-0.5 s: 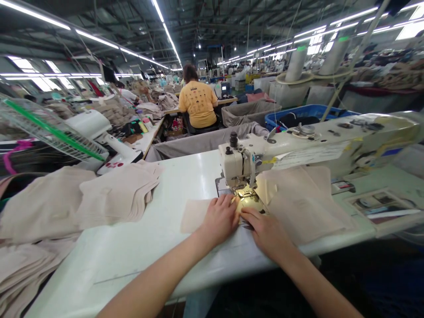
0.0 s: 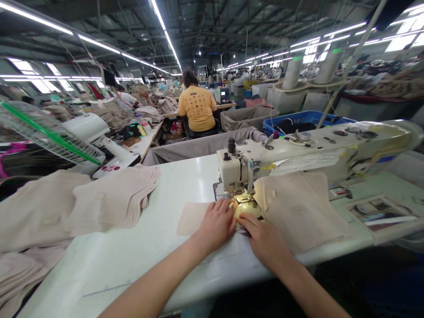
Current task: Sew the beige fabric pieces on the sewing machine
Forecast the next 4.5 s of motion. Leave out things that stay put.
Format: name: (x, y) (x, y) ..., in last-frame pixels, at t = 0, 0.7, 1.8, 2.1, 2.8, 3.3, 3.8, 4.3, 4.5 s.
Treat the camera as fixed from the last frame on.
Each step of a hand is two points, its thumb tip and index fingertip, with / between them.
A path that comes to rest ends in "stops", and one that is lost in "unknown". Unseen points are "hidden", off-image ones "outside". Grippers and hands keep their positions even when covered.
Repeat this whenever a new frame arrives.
beige fabric piece: (208, 219) (209, 213) (206, 197) (206, 197) (240, 250) (239, 249) (237, 241) (229, 215) (227, 214)
small dark thread snips: (243, 231) (244, 232) (241, 230) (240, 229) (243, 234) (242, 233) (249, 251) (243, 226) (248, 239)
left hand: (235, 219)/(236, 208) (236, 229)/(238, 228) (230, 208)/(234, 202) (229, 208)/(232, 199) (229, 218)/(236, 210) (227, 218)/(235, 208) (238, 250)/(244, 243) (232, 223)/(236, 220) (231, 226)/(237, 220)
right hand: (253, 230)/(237, 222) (253, 232)/(237, 220) (250, 226)/(234, 215) (249, 226)/(234, 215) (242, 232)/(236, 224) (242, 231)/(236, 222) (251, 249)/(241, 234) (241, 226)/(238, 221) (245, 234)/(243, 233)

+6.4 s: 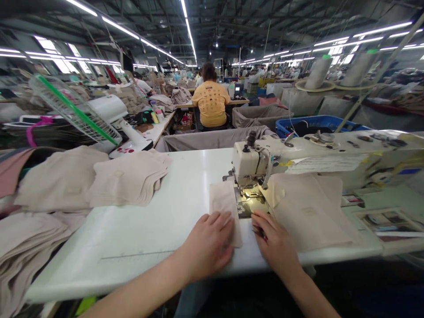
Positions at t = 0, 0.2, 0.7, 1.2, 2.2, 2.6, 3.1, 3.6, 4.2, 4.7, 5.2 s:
beige fabric piece: (225, 210) (219, 197) hidden hidden hidden hidden hidden hidden hidden hidden hidden
beige fabric piece: (310, 211) (310, 211) (307, 206) (306, 205) (240, 227) (233, 226) (238, 249) (241, 253) (241, 247) (237, 223) (232, 230)
small dark thread snips: (258, 231) (266, 242) (313, 257) (313, 249) (324, 217) (283, 241) (274, 255) (278, 258) (278, 242) (277, 230) (274, 232)
left hand: (229, 245)/(234, 225) (219, 221)/(225, 211) (234, 214)/(242, 207) (271, 231)/(292, 223) (202, 231)/(219, 220) (205, 229)/(217, 223) (210, 246)/(226, 241) (219, 211)/(218, 215) (211, 277)/(232, 246) (209, 224)/(206, 232) (206, 223)/(204, 231)
right hand: (261, 229)/(249, 217) (267, 235)/(253, 224) (315, 252)/(297, 233) (314, 245)/(298, 236) (317, 216)/(309, 206) (265, 247)/(259, 232) (271, 254)/(263, 252) (274, 258)/(267, 257) (268, 250)/(269, 243) (260, 224)/(273, 225) (259, 228)/(257, 225)

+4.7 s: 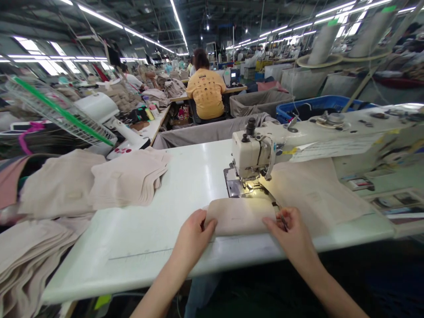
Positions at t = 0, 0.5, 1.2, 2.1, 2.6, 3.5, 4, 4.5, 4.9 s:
beige fabric piece: (241, 217) (236, 224) (236, 219) (235, 224) (236, 224) (233, 221) (233, 221) (233, 220) (238, 203)
small dark thread snips: (283, 222) (280, 224) (274, 218) (276, 220) (276, 220) (274, 216) (273, 215) (267, 218) (261, 218)
left hand: (213, 221)/(210, 228) (209, 220)/(208, 228) (207, 211)/(208, 218) (204, 222)/(212, 219) (204, 221)/(211, 218) (207, 215)/(211, 216) (206, 215)/(210, 216) (205, 216)/(210, 214) (233, 191)/(225, 183)
right hand: (265, 216)/(278, 217) (264, 221)/(262, 217) (258, 214)/(258, 215) (260, 218)/(262, 221) (260, 217)/(262, 221) (259, 211)/(259, 217) (260, 211)/(259, 216) (262, 213)/(258, 214) (257, 217)/(254, 211)

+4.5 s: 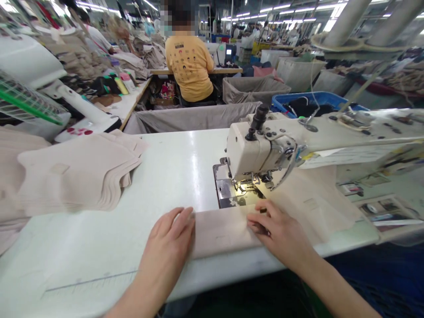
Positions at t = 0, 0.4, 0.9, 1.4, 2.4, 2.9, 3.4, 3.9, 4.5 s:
beige fabric piece: (222, 231) (228, 209) (226, 192) (224, 191) (222, 173) (218, 167) (218, 165) (196, 194) (206, 218)
small dark thread snips: (261, 228) (253, 227) (244, 227) (243, 223) (241, 209) (244, 215) (243, 214) (244, 212) (246, 222)
left hand: (187, 227)/(195, 222) (223, 193)/(214, 183) (231, 180)/(232, 173) (229, 179)/(230, 173) (231, 204)/(240, 200) (228, 197)/(236, 188) (228, 196)/(234, 186) (230, 198)/(233, 193) (231, 208)/(239, 197)
right hand: (255, 222)/(250, 222) (250, 226)/(246, 218) (242, 224)/(239, 216) (241, 220)/(239, 217) (242, 207)/(234, 199) (244, 213)/(238, 201) (245, 213)/(237, 205) (246, 213)/(239, 206) (245, 221)/(239, 216)

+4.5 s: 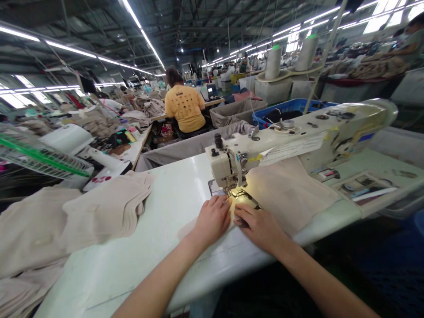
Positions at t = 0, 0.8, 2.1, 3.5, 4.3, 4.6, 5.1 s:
beige fabric piece: (207, 225) (211, 224) (201, 201) (215, 227) (216, 228) (215, 228) (204, 223)
small dark thread snips: (240, 223) (247, 229) (240, 221) (250, 238) (241, 208) (245, 221) (241, 222)
left hand: (227, 213)/(232, 203) (237, 231)/(241, 223) (223, 206)/(230, 198) (196, 224)/(194, 227) (208, 232)/(194, 228) (206, 231)/(194, 227) (234, 218)/(235, 206)
right hand: (239, 221)/(235, 219) (246, 227)/(237, 218) (240, 218)/(232, 210) (256, 236)/(240, 231) (239, 222)/(234, 201) (244, 225)/(235, 210) (245, 221)/(233, 217)

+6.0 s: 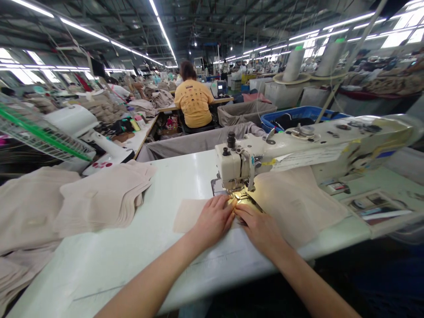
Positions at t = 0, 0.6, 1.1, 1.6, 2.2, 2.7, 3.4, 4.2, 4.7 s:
beige fabric piece: (203, 216) (205, 214) (204, 202) (203, 194) (203, 193) (203, 191) (203, 191) (233, 249) (238, 248)
left hand: (234, 214)/(236, 205) (234, 224)/(238, 214) (232, 216)/(235, 215) (228, 208)/(236, 203) (227, 208)/(234, 201) (227, 206)/(233, 198) (226, 205)/(232, 197) (227, 215)/(233, 210) (229, 214)/(235, 207)

